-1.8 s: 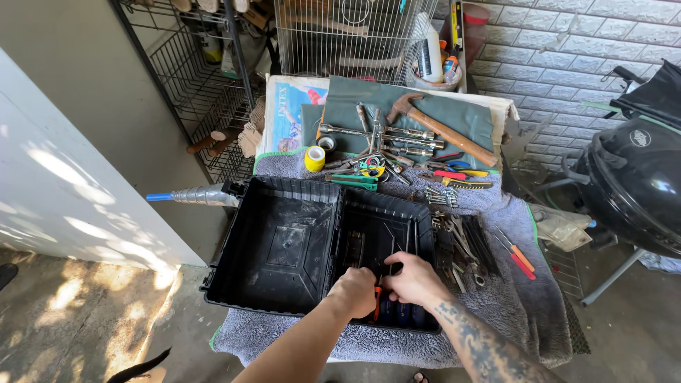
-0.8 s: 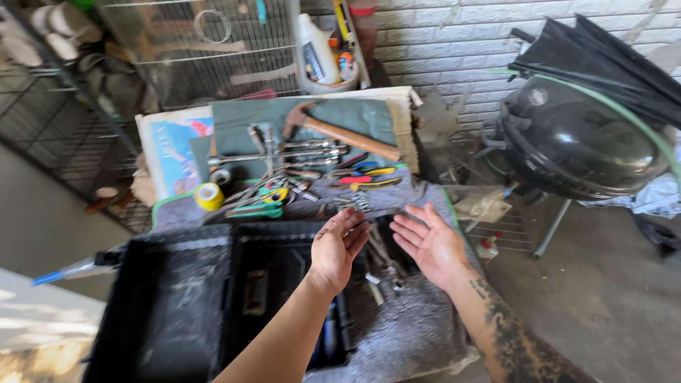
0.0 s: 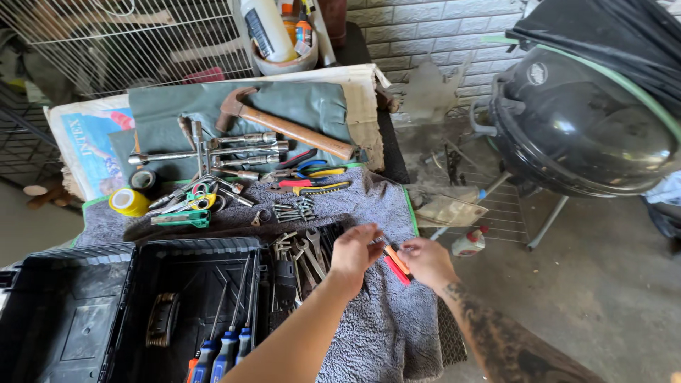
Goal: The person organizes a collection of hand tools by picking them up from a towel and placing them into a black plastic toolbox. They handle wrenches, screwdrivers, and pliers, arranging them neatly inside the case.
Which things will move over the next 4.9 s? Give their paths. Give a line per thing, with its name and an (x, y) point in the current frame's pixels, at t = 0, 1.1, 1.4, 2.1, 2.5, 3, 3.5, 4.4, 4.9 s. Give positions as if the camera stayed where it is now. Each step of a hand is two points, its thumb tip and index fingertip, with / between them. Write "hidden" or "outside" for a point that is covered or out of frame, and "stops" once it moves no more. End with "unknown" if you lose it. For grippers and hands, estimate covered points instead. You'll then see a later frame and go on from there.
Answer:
light orange-handled screwdriver: (395, 257) (397, 260) (389, 260) (282, 300) (186, 343) outside outside outside (184, 377)
left hand: (369, 229)/(377, 227) (374, 239)/(381, 240) (375, 249)/(375, 251) (222, 267)/(233, 279) (128, 326)/(147, 327) (162, 370)/(161, 352) (186, 370)/(171, 340) (229, 264)/(241, 260) (345, 237)/(350, 234)
right hand: (400, 252)/(404, 248) (410, 263)/(403, 266) (396, 262)/(386, 265) (272, 302)/(266, 295) (170, 344)/(170, 335) outside/(167, 361) outside/(149, 361) (298, 265)/(295, 259) (395, 227)/(388, 228)

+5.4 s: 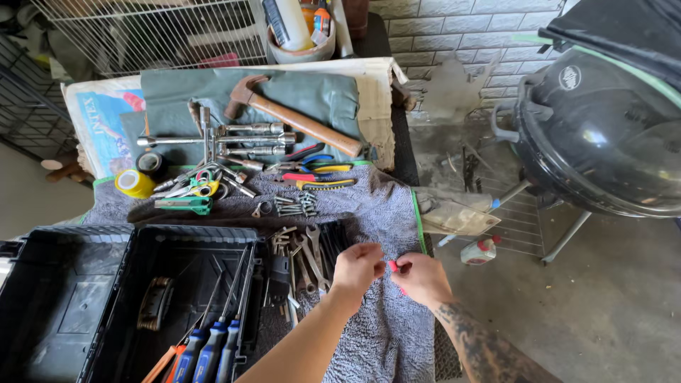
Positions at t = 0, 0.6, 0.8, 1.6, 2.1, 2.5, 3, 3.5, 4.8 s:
red-handled screwdriver: (394, 266) (358, 278) (325, 280) (143, 364) (179, 334) (190, 332) (185, 329) (170, 368) (170, 368)
left hand: (378, 251)/(380, 248) (354, 257)/(352, 257) (314, 260)/(315, 262) (103, 313)/(111, 301) outside/(149, 360) outside/(162, 382) outside/(152, 381) (152, 333)/(156, 303) (189, 265)/(205, 261)
right hand: (393, 275)/(397, 268) (359, 280)/(354, 276) (322, 287)/(322, 281) (125, 356)/(140, 351) (138, 377)/(166, 343) (148, 379)/(162, 359) (167, 358)/(186, 349) (180, 355)/(195, 346) (262, 262)/(251, 261)

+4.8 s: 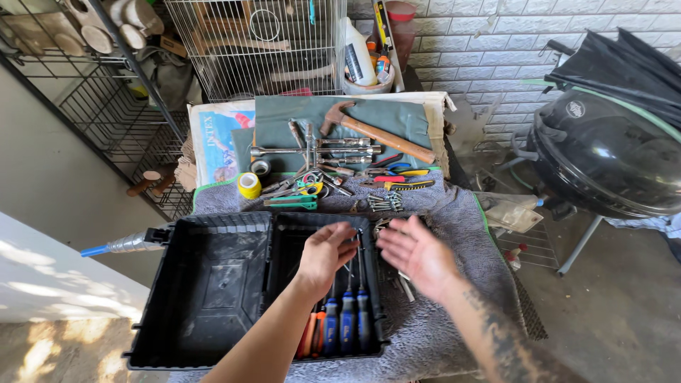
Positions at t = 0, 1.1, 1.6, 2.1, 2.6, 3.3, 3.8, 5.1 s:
tarnished open-end wrench: hidden hidden (416, 239) (420, 244) (420, 243) (457, 235) (427, 235) hidden
left hand: (343, 227)/(349, 227) (375, 215)/(378, 215) (374, 245)/(383, 253) (386, 244)/(392, 252) (389, 244)/(395, 255) (451, 251)/(438, 238) (423, 253)/(426, 248) (275, 254)/(277, 250)
right hand: (415, 216)/(391, 224) (451, 191)/(437, 198) (405, 253)/(409, 233) (421, 262)/(426, 249) (425, 262)/(430, 259) (479, 222)/(478, 226) (443, 210)/(436, 212) (292, 250)/(296, 247)

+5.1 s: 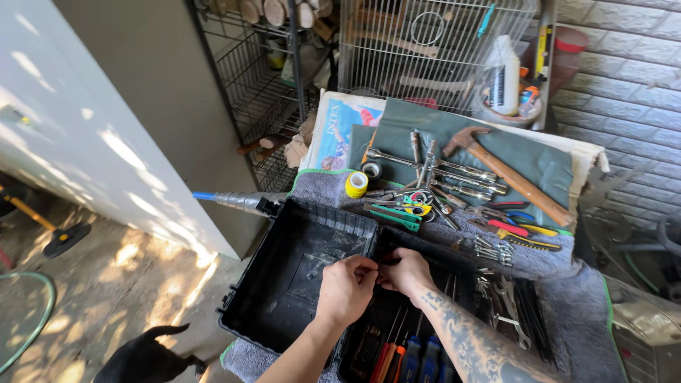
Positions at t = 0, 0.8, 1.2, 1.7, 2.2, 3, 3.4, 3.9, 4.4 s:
dark steel wrench: hidden hidden hidden (542, 334) (539, 331) (566, 316) (495, 305) (407, 276) (386, 273)
left hand: (374, 271)/(375, 267) (444, 230)/(450, 229) (515, 261)/(519, 262) (528, 307)/(528, 301) (538, 326)/(532, 321) (572, 344)/(564, 349) (494, 330)/(482, 320) (409, 304)/(394, 285) (386, 305)/(380, 281)
right hand: (380, 266)/(383, 263) (512, 244)/(486, 241) (590, 265)/(563, 263) (543, 317)/(537, 311) (537, 332)/(535, 316) (564, 294)/(555, 297) (505, 276)/(495, 277) (413, 250)/(409, 242) (393, 254)/(391, 253)

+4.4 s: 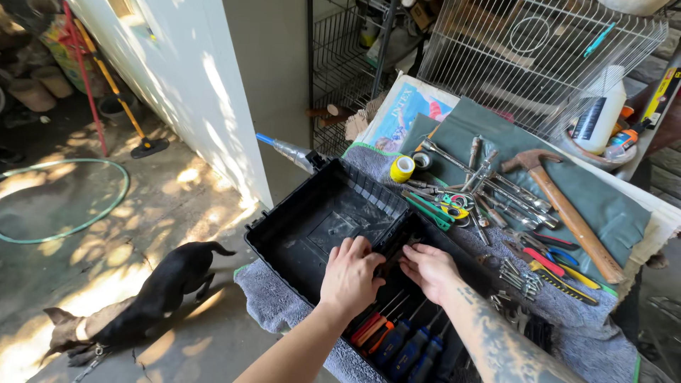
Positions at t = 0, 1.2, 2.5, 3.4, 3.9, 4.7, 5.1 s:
dark steel wrench: (393, 259) hidden (412, 260) stops
shiny silver open-end wrench: hidden hidden (535, 336) (566, 343) (561, 368) (420, 253) (407, 254)
left hand: (382, 284)/(384, 261) (413, 275)/(414, 258) (540, 367)/(538, 352) (571, 380)/(554, 367) outside/(546, 369) (409, 285)/(406, 260) (381, 286)/(388, 258)
right hand: (407, 248)/(405, 247) (448, 245)/(443, 246) (529, 341)/(543, 346) (564, 349)/(555, 336) (572, 350)/(558, 328) (438, 234)/(432, 235) (422, 240)/(419, 241)

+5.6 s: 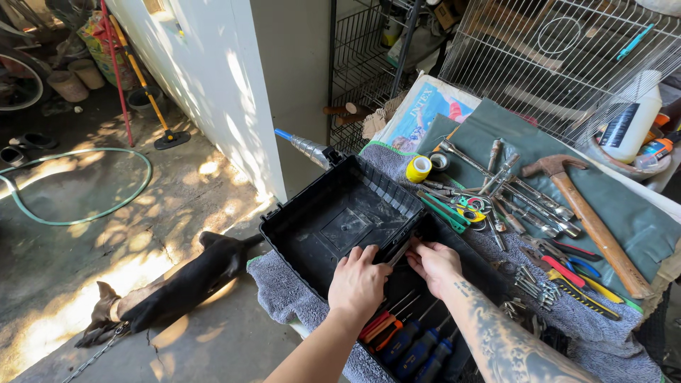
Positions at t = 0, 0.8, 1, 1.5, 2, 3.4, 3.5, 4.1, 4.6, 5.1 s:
shiny silver open-end wrench: (399, 254) (404, 260) (407, 259) (408, 261) hidden (444, 280) stops
small silver hex key: hidden hidden hidden hidden hidden (534, 367) (533, 367) (551, 368) (534, 350) (508, 347)
left hand: (382, 282)/(389, 274) (383, 283)/(391, 267) (382, 283)/(390, 266) (382, 283)/(389, 267) (422, 250)/(419, 234) outside/(522, 377) outside/(519, 372) (546, 378)/(540, 366) outside/(554, 376) outside/(538, 380)
right hand: (414, 239)/(413, 243) (406, 251)/(418, 246) (407, 250)/(420, 247) (414, 255)/(420, 257) (478, 238)/(458, 243) (580, 366)/(569, 363) (579, 365)/(568, 362) (558, 356)/(542, 356) (524, 333)/(514, 339) (523, 352)/(523, 363)

